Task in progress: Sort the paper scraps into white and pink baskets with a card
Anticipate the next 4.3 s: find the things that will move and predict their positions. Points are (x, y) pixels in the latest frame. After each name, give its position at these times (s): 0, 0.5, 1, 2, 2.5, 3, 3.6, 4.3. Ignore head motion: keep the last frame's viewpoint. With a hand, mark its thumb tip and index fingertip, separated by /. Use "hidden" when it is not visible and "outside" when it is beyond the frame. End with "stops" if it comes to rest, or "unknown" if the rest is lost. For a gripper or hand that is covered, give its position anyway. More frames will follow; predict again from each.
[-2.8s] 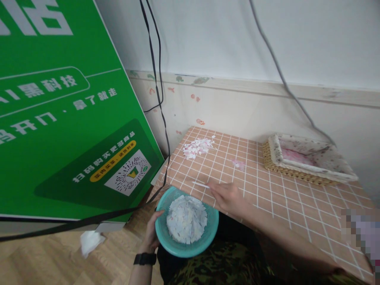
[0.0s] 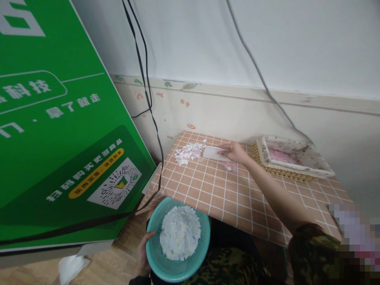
white card: (214, 154) (217, 157) (209, 155) (204, 155) (205, 154) (203, 155) (219, 157) (196, 166)
right hand: (220, 152)/(216, 149) (221, 156)/(217, 152) (214, 154)/(210, 151) (209, 153)/(205, 150) (210, 154)/(206, 150) (207, 154)/(203, 151) (223, 155)/(221, 150) (206, 168)/(200, 164)

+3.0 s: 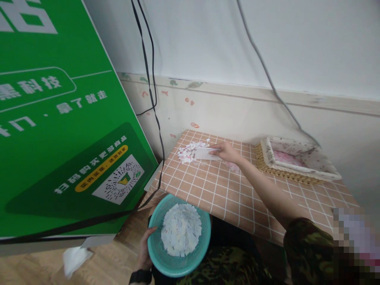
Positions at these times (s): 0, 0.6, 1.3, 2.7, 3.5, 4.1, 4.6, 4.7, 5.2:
white card: (206, 154) (222, 156) (199, 165) (237, 168) (206, 154) stops
right hand: (211, 153)/(206, 150) (226, 154)/(225, 149) (209, 167)/(204, 163) (242, 166)/(240, 160) (211, 153)/(207, 151) stops

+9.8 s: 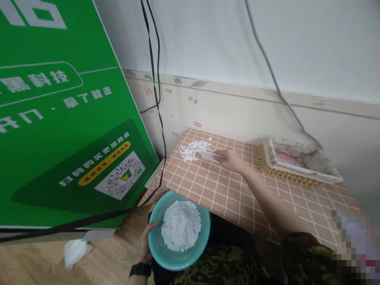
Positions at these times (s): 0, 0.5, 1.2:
white card: (211, 157) (206, 162) (203, 159)

